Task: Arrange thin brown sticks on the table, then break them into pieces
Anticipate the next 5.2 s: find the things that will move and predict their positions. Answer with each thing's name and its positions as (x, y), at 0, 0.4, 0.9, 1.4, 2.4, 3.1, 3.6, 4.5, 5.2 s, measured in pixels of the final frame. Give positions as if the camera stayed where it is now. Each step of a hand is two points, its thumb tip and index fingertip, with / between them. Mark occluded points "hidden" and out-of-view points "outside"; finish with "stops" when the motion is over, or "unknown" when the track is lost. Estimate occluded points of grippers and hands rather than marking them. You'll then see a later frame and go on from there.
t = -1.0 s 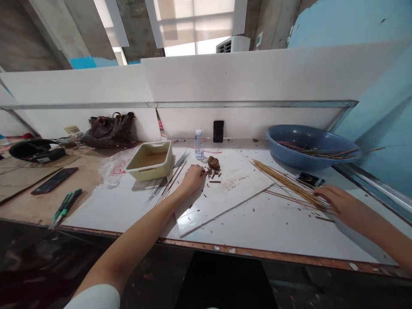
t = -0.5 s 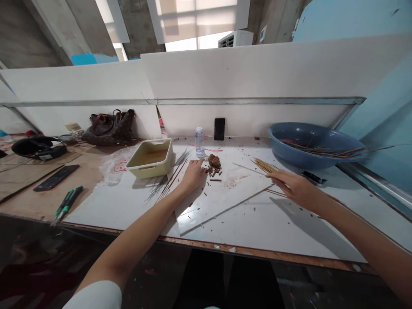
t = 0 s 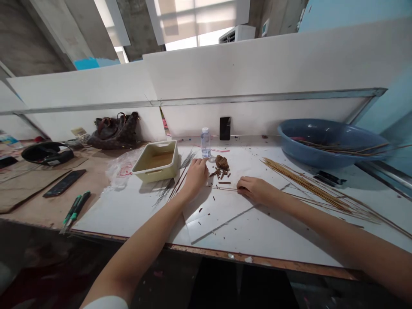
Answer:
thin bamboo stick: (237, 190) (229, 198) (236, 200) (230, 201) hidden hidden hidden (251, 172) (251, 172)
left hand: (205, 168)/(210, 159) (197, 161)/(202, 155) (190, 155)/(194, 151) (188, 155)/(193, 153) (215, 176)/(220, 169) (216, 177)/(220, 181) (216, 178)/(220, 181) (253, 175)/(257, 172) (266, 182)/(267, 180)
right hand: (238, 189)/(239, 192) (236, 203)/(235, 206) (241, 203)/(241, 208) (236, 197)/(235, 199) (237, 175)/(234, 174) (220, 168)/(226, 166) (222, 172)/(223, 167) (191, 206)/(196, 201) (189, 233)/(189, 221)

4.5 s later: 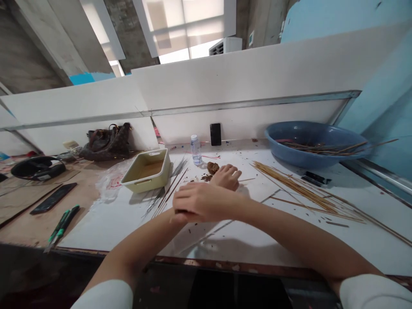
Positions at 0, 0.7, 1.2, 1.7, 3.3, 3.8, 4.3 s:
left hand: (241, 181)/(245, 178) (253, 187)/(255, 185) (247, 174)/(254, 173) (219, 126)/(228, 126) (217, 136)/(224, 125) (226, 142)/(232, 134) (213, 132)/(220, 123)
right hand: (172, 218)/(179, 212) (170, 246)/(173, 233) (169, 238)/(177, 224) (218, 134)/(212, 131) (232, 136)/(219, 119) (250, 127)/(227, 110) (228, 142)/(216, 123)

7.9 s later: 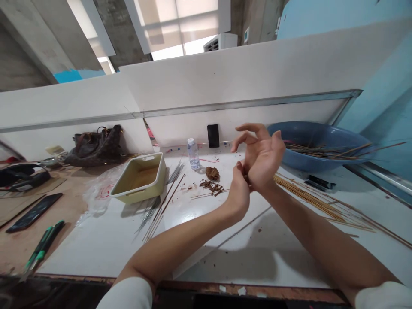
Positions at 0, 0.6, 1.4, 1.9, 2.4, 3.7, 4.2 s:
thin bamboo stick: (241, 188) (241, 188) (233, 194) (231, 195) (247, 178) (238, 189) (238, 192)
small piece of brown paste: (247, 179) (220, 190) (198, 199) (194, 199) (194, 194) (200, 200) (203, 202)
left hand: (238, 161)/(256, 163) (236, 190)/(232, 176) (206, 200)/(204, 199) (201, 196)/(204, 193) (202, 193)/(201, 192) (206, 199)/(204, 203) (208, 202)/(206, 207)
right hand: (276, 129)/(241, 132) (243, 163)/(238, 161) (239, 192)/(237, 192) (238, 192)/(236, 196) (256, 180)/(253, 182) (251, 189)/(245, 190) (250, 193)/(243, 191)

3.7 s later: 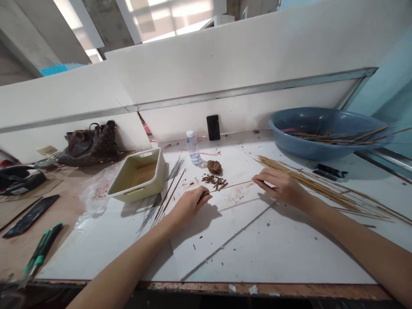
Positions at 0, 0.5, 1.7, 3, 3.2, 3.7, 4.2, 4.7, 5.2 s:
thin bamboo stick: (243, 183) (243, 186) (244, 188) (243, 193) (242, 194) (244, 205) hidden hidden hidden
small piece of brown paste: (203, 197) (206, 198) (210, 201) (217, 203) (217, 203) (226, 206) stops
left hand: (209, 195)/(208, 199) (212, 198)/(210, 203) (215, 202)/(216, 205) (220, 206)/(219, 204) (219, 206)/(220, 203) (223, 210)/(226, 206) (225, 209)/(226, 211) stops
right hand: (258, 183)/(252, 184) (257, 186)/(249, 185) (256, 188)/(249, 189) (252, 193)/(247, 195) (250, 195)/(245, 197) (234, 215)/(226, 202) (231, 217)/(224, 212) stops

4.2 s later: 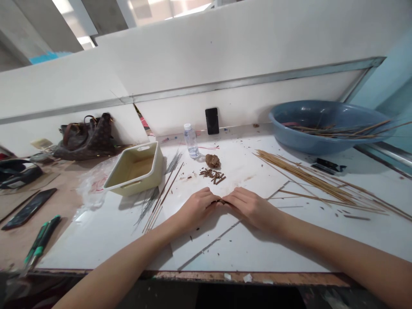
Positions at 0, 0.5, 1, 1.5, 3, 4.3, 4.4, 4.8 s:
small piece of brown paste: (220, 202) (221, 199) (222, 200) (220, 200) (221, 201) (212, 205) stops
left hand: (222, 203)/(223, 204) (221, 203)/(224, 201) (222, 202)/(224, 203) (223, 203)/(224, 202) (221, 202)/(225, 205) (223, 203)/(220, 210) (221, 201)/(219, 210) (211, 194)/(216, 202)

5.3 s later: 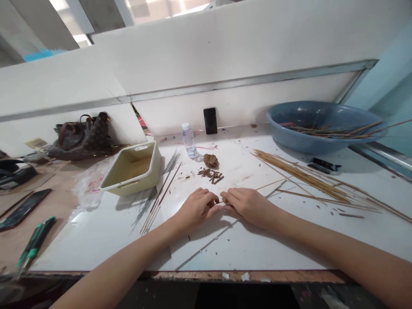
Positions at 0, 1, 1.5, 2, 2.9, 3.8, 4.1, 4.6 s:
thin bamboo stick: (248, 192) (250, 191) (246, 192) hidden hidden (256, 186) stops
small piece of brown paste: (211, 203) hidden hidden hidden hidden (226, 188) stops
left hand: (221, 203)/(217, 206) (218, 202)/(211, 213) (216, 199)/(217, 197) (321, 259)/(320, 213) (273, 228)/(296, 206) (228, 193)/(228, 188) (227, 191)/(227, 190) (225, 191)/(229, 186)
right hand: (223, 208)/(222, 201) (225, 205)/(222, 200) (229, 199)/(226, 199) unknown

